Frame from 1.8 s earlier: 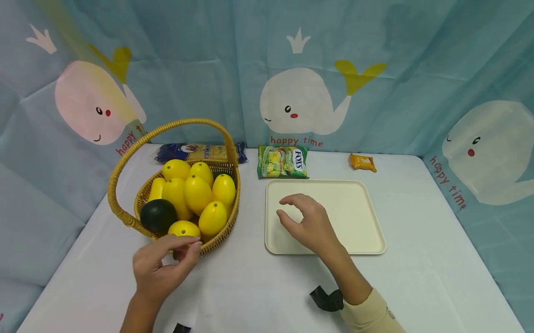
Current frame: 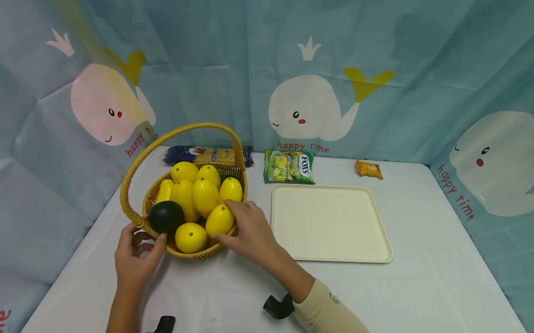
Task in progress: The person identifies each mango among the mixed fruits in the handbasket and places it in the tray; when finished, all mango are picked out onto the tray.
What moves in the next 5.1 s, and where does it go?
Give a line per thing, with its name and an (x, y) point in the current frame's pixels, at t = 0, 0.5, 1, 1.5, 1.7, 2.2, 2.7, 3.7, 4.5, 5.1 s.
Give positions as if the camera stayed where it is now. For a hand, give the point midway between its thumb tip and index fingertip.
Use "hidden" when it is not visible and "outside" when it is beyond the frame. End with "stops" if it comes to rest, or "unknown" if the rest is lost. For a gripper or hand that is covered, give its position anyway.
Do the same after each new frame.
yellow mango: (219, 220) (220, 218) (222, 215) (233, 205) (246, 199) (285, 193) (291, 190) (286, 194) stops
right hand: (212, 220) (210, 217) (212, 213) (232, 199) (251, 187) (287, 171) (293, 174) (286, 185) stops

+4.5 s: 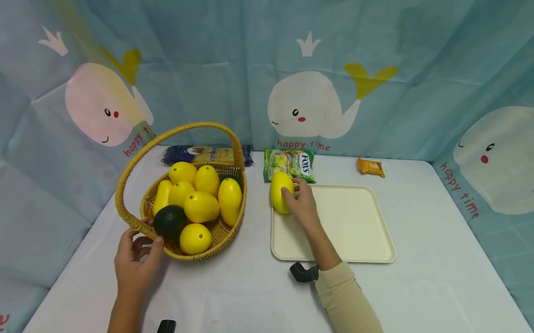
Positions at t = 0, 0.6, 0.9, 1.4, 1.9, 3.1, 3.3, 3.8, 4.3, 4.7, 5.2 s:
yellow mango: (195, 239) (195, 239) (195, 239) (195, 239) (195, 238) (211, 221) (215, 216) (231, 203) (244, 192) stops
right hand: (283, 185) (286, 183) (284, 180) (210, 228) (188, 244) (204, 217) (210, 209) (225, 193) (238, 185) (238, 185) (240, 190)

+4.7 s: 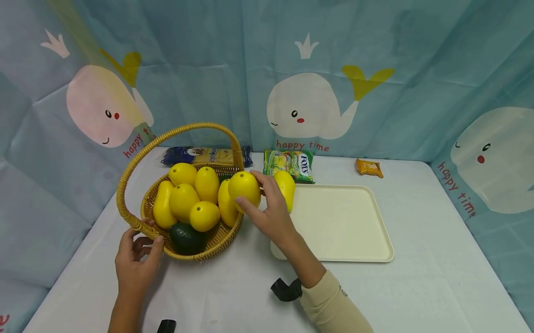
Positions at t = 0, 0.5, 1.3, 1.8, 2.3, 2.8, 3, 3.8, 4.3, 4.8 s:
yellow mango: (244, 191) (246, 191) (257, 180) (275, 175) (295, 174) (310, 184) (311, 189) (306, 191) stops
right hand: (238, 185) (240, 190) (259, 180) (276, 174) (296, 169) (310, 178) (311, 183) (308, 185) stops

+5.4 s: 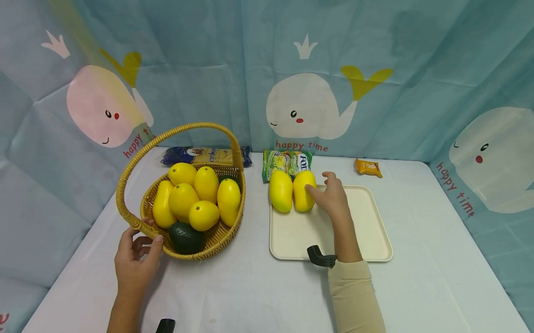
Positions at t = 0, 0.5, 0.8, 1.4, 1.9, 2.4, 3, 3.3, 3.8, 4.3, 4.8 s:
yellow mango: (204, 216) (204, 216) (204, 216) (202, 214) (202, 218) (207, 214) (222, 207) (230, 208) (245, 198) (254, 191) (277, 184)
right hand: (311, 180) (275, 181) (234, 204) (198, 218) (197, 220) (201, 218) (213, 208) (222, 203) (242, 185) (257, 181) (280, 176)

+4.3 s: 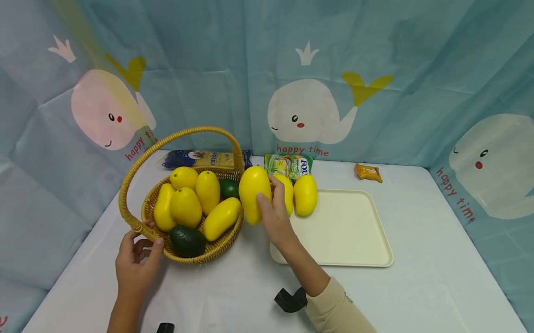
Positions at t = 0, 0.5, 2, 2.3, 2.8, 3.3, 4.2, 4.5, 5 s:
yellow mango: (255, 194) (278, 188) (331, 191) (329, 193) stops
right hand: (258, 184) (281, 180) (334, 183) (333, 185) (333, 188) (333, 189) (332, 188) (332, 188) (333, 184)

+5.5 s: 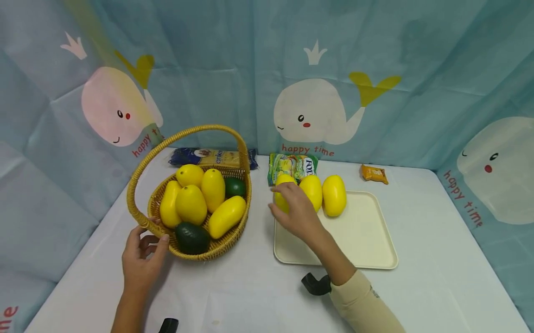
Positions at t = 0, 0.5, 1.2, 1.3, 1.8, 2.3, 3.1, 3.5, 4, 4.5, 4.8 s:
yellow mango: (227, 216) (227, 216) (219, 219) (219, 219) (217, 221) (215, 220) (210, 212) (213, 212) (220, 211) (232, 211) (244, 209)
right hand: (265, 199) (219, 214) (219, 215) (218, 215) (206, 210) (204, 216) (201, 205) (205, 204) (214, 202) (228, 201) (241, 200)

